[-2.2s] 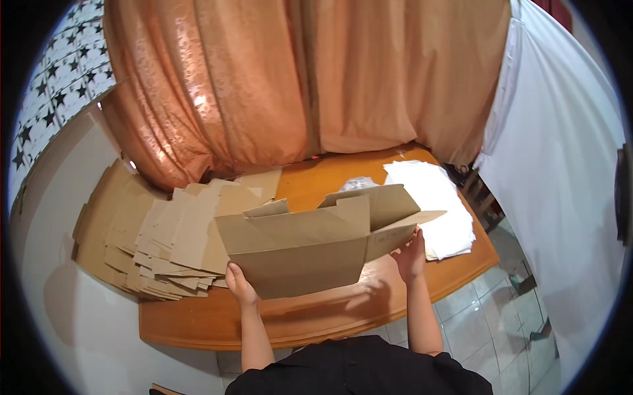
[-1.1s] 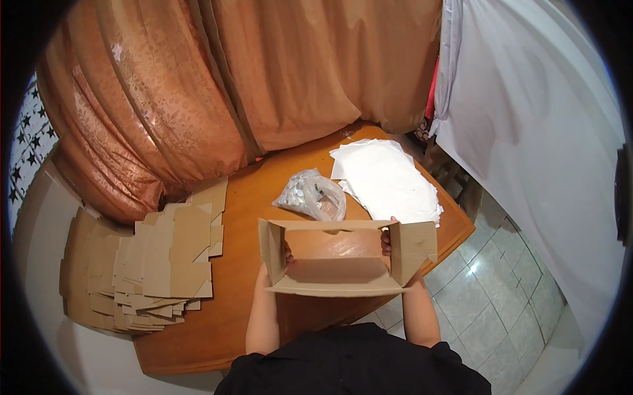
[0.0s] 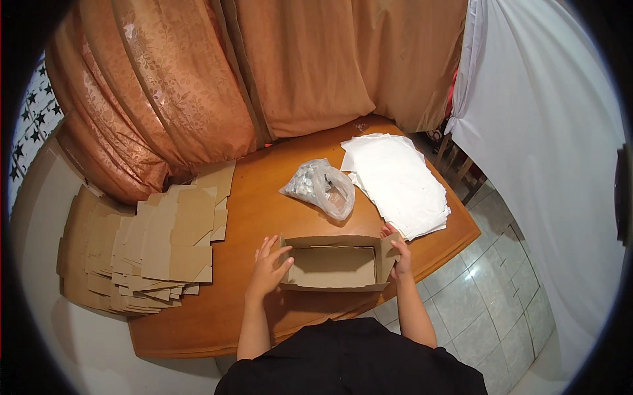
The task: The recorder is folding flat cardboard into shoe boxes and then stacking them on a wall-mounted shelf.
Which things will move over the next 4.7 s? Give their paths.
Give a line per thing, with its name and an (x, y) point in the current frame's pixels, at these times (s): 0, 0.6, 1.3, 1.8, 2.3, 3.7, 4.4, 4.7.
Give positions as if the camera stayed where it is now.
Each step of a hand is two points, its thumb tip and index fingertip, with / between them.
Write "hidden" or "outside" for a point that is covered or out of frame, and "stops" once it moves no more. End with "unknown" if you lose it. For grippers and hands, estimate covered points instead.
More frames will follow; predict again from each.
brown cardboard shoe box: (334, 263) (333, 261) (331, 257) (333, 261) (333, 262) (327, 268) (321, 271) (320, 252)
left hand: (293, 262)/(289, 250) (297, 270)/(281, 239) (298, 266)/(301, 257) (310, 268)/(308, 263) (302, 265)/(297, 251) (297, 255)/(277, 249) (287, 254)/(268, 244) (284, 254)/(266, 239)
right hand: (395, 239)/(388, 224) (392, 235)/(383, 224) (361, 248)/(355, 225) (368, 250)/(370, 222) (361, 254)/(376, 221) (376, 244)/(371, 255) (349, 267)/(369, 243) (352, 255)/(375, 232)

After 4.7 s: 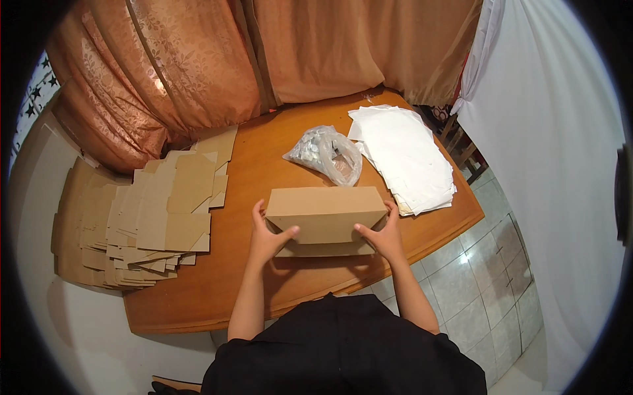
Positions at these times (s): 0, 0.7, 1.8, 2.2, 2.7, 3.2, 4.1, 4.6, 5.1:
brown cardboard shoe box: (325, 219) (328, 228) (327, 241) (326, 240) (330, 233) stops
white tissue paper sheet: (404, 158) (404, 158) (404, 158) (404, 158) (404, 158) (405, 156) (399, 160) (398, 229) (340, 235)
left hand: (287, 221)/(268, 205) (293, 257)/(273, 243) (330, 275)/(329, 250) (331, 269)/(328, 246) (339, 215)/(336, 229) (344, 210)/(344, 209) (371, 214)/(368, 215) (383, 226)/(379, 223) (304, 236)/(294, 227)
right hand: (359, 224)/(383, 202) (366, 256)/(384, 238) (341, 275)/(337, 255) (339, 272)/(335, 251) (389, 189)/(388, 185) (404, 165)/(409, 154) (411, 195)/(414, 198) (393, 265)/(394, 265) (355, 267)/(359, 247)

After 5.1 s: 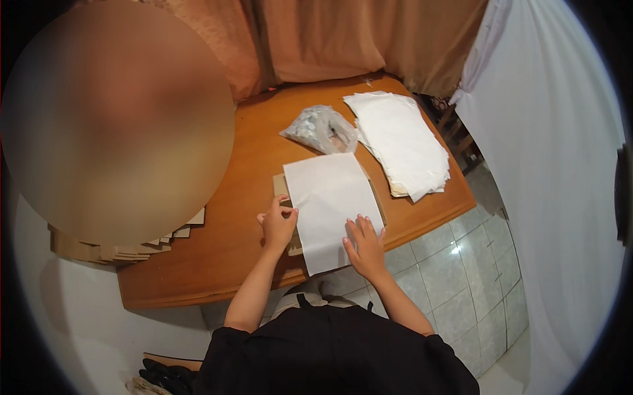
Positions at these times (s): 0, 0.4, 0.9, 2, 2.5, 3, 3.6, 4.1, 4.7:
brown cardboard shoe box: (321, 209) (321, 209) (321, 209) (319, 200) (317, 199) (315, 201) (313, 203) (299, 208) (300, 210)
white tissue paper sheet: (332, 210) (329, 210) (334, 218) (322, 209) (320, 206) (318, 211) (317, 210) (307, 213) (305, 212)
left hand: (297, 210)/(288, 200) (323, 211)/(332, 194) (337, 235)/(352, 224) (305, 200)/(307, 191) (300, 234)/(298, 223) (290, 213)/(288, 206) (301, 212)/(290, 173) (285, 219)/(268, 187) (286, 216)/(270, 189)
right hand: (345, 242)/(350, 223) (344, 236)/(351, 215) (373, 243)/(387, 226) (364, 232)/(375, 194) (358, 227)/(355, 210) (347, 205)/(350, 190) (342, 203)/(354, 169) (335, 152)/(336, 143) (335, 144)/(338, 143)

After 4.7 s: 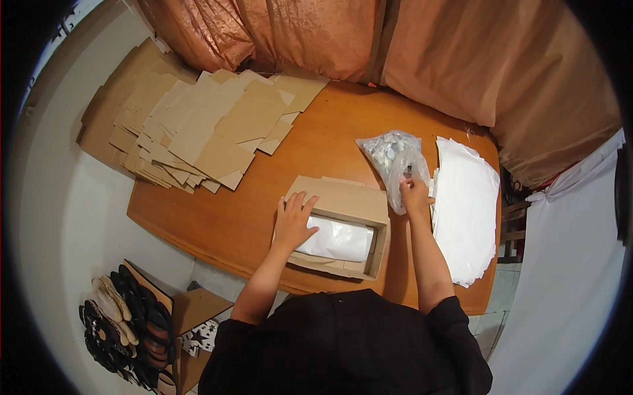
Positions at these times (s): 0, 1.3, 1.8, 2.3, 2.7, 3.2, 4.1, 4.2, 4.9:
brown cardboard shoe box: (333, 231) (340, 224) (338, 224) (332, 240) (333, 237) (336, 239) (323, 219) (321, 220) (267, 226)
small silica gel packet: (407, 179) (312, 250) (312, 250) (312, 250) hidden hidden hidden hidden hidden
left hand: (318, 229)/(317, 197) (295, 244)/(292, 233) (305, 261)/(294, 247) (275, 234)/(244, 216) (301, 255)/(273, 226) (303, 261)/(284, 239) (284, 225)/(273, 210) (292, 239)/(281, 219) (236, 300)/(237, 269)
right hand: (405, 182)/(408, 182) (385, 209)/(408, 198) (401, 206)/(418, 196) (380, 251)/(407, 225) (363, 272)/(395, 247) (353, 281)/(379, 256) (369, 248)/(375, 233) (359, 260)/(363, 244) (295, 295)/(308, 258)

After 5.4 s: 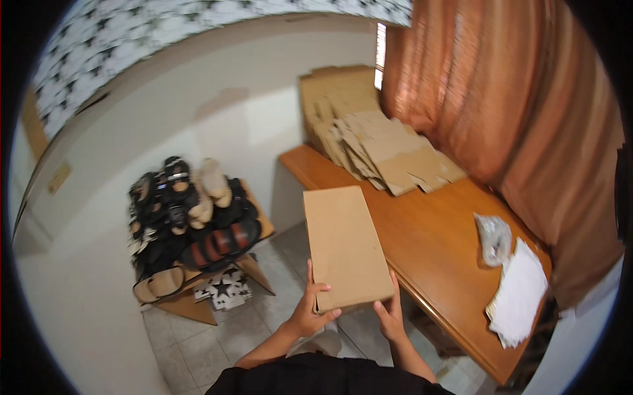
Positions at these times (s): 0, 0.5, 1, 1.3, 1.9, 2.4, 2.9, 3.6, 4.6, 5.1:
brown cardboard shoe box: (346, 249) (119, 295) hidden hidden hidden hidden hidden hidden hidden hidden
left hand: (340, 312)/(330, 288) (169, 354)/(143, 337) unknown
right hand: (373, 302)/(390, 272) (194, 335)/(184, 287) unknown

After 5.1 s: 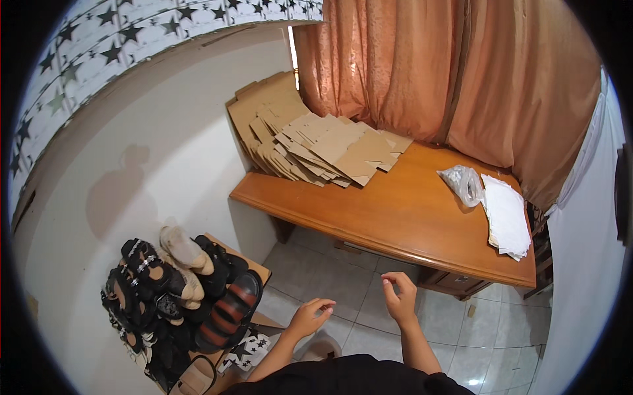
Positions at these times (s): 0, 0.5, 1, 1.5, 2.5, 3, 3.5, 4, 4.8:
brown cardboard shoe box: (351, 151) (351, 151) (350, 148) (351, 153) (406, 158) (426, 177) (420, 180) (418, 210) (433, 185)
left hand: (331, 311)/(333, 304) (345, 235)/(346, 230) (341, 220)/(339, 210) (338, 211)/(331, 191) (342, 156)/(342, 154) (366, 163)/(376, 167) (373, 157)/(387, 159) (383, 191)/(388, 195) (397, 188)/(398, 180)
right hand: (385, 281)/(384, 278) (367, 212)/(366, 209) (361, 199)/(366, 184) (365, 202)/(363, 197) (464, 191)/(467, 191) (451, 209)/(451, 204) (458, 185)/(453, 184) (448, 225)/(444, 228) (452, 208)/(460, 201)

